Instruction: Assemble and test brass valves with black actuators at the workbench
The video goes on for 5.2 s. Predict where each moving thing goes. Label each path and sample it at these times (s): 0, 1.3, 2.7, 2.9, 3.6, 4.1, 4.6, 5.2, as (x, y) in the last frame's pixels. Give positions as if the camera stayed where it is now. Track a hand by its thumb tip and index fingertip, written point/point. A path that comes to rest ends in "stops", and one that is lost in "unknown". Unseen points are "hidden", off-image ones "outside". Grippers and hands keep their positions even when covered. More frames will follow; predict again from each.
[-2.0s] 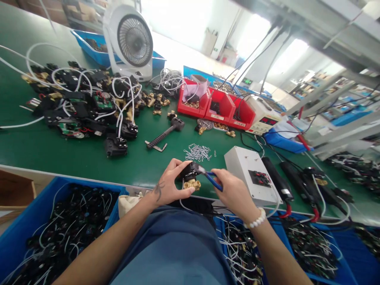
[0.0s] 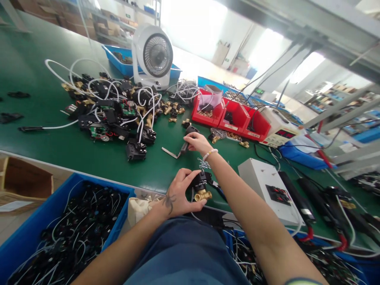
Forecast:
brass valve with black actuator: (200, 185) (208, 186) (208, 186) (207, 188) (209, 187) (206, 189) (208, 187) (214, 197)
dark gray mallet: (187, 141) hidden (285, 185) (237, 194) (285, 188) (235, 195) (255, 189) (266, 183)
left hand: (203, 200)/(201, 172) (209, 199)/(209, 173) (209, 200)/(210, 175) (209, 200)/(210, 174) (209, 200)/(211, 174) (210, 201)/(211, 174) (210, 201)/(211, 174) (213, 217)/(216, 180)

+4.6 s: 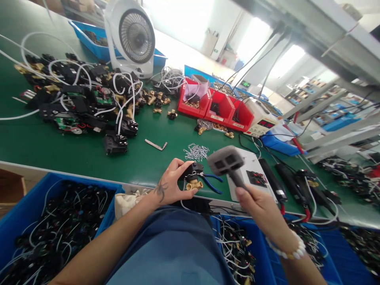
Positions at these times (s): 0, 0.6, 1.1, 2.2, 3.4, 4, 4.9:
brass valve with black actuator: (192, 176) (195, 185) (200, 195) (195, 183) (191, 178) (193, 174) (190, 177)
dark gray mallet: (234, 173) (242, 166) (239, 173) (223, 170) (213, 179) (268, 170) (212, 179)
left hand: (194, 189)/(194, 163) (194, 204)/(196, 167) (201, 215)/(205, 176) (198, 196)/(196, 176) (193, 187)/(188, 177) stops
right hand: (232, 188)/(240, 204) (222, 189)/(219, 190) (207, 201)/(211, 198) (217, 187)/(214, 186) (231, 187)/(235, 204) (250, 182)/(243, 198) (219, 189)/(229, 205)

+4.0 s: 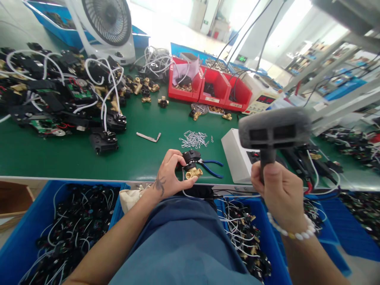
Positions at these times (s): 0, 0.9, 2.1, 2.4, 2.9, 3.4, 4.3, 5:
dark gray mallet: (270, 149) (211, 166) (197, 156) (258, 142) (238, 156) (213, 162) (250, 151) (215, 149)
right hand: (251, 164)/(245, 181) (219, 175)/(230, 189) (192, 175)/(190, 164) (225, 162)/(223, 156) (242, 163)/(239, 179) (224, 169)/(236, 184) (243, 159)/(242, 178) (214, 154)/(217, 169)

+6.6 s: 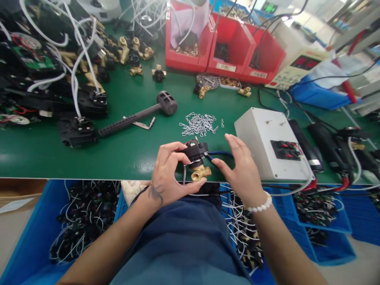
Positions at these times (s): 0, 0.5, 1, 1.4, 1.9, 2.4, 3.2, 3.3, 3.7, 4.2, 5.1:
blue-handled cutting pliers: (217, 156) (265, 140) (326, 137) (322, 155) (216, 165) (230, 161) (249, 151) (254, 156) (217, 156) stops
right hand: (210, 160)/(218, 138) (263, 152)/(242, 152) (255, 152)/(254, 142) (251, 155)/(250, 144) (234, 161)/(225, 157) (234, 159)/(228, 155) (241, 153)/(234, 148) (235, 156)/(228, 151) (211, 161)/(219, 149) (206, 165)/(204, 144) (210, 167)/(221, 142)

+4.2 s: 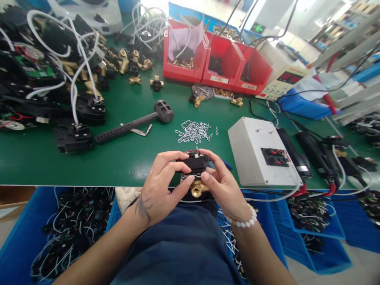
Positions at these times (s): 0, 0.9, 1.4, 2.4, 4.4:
brass valve with black actuator: (195, 171) (191, 164) (192, 163) (193, 165) (181, 163)
blue-handled cutting pliers: (211, 163) (211, 165) (250, 148) (208, 177) (205, 161)
left hand: (190, 176)/(189, 173) (198, 182)/(182, 167) stops
right hand: (200, 171)/(198, 151) (204, 173)/(214, 149) (230, 168)/(227, 157) (231, 174)/(215, 169) (202, 169)/(211, 157)

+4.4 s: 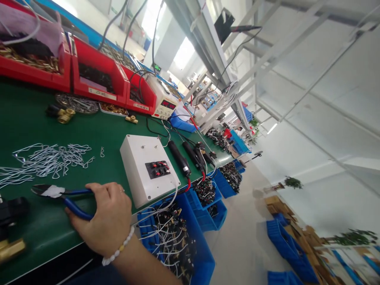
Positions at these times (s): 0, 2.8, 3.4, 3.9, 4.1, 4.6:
brass valve with black actuator: (9, 224) (9, 224) (9, 224) (9, 224) (15, 216) (44, 229)
blue-handled cutting pliers: (65, 197) (86, 194) stops
right hand: (64, 212)/(86, 185) (130, 134)/(137, 137) (130, 132)/(137, 138) (132, 128)/(140, 141) (133, 130)/(141, 142) (136, 131)/(142, 142)

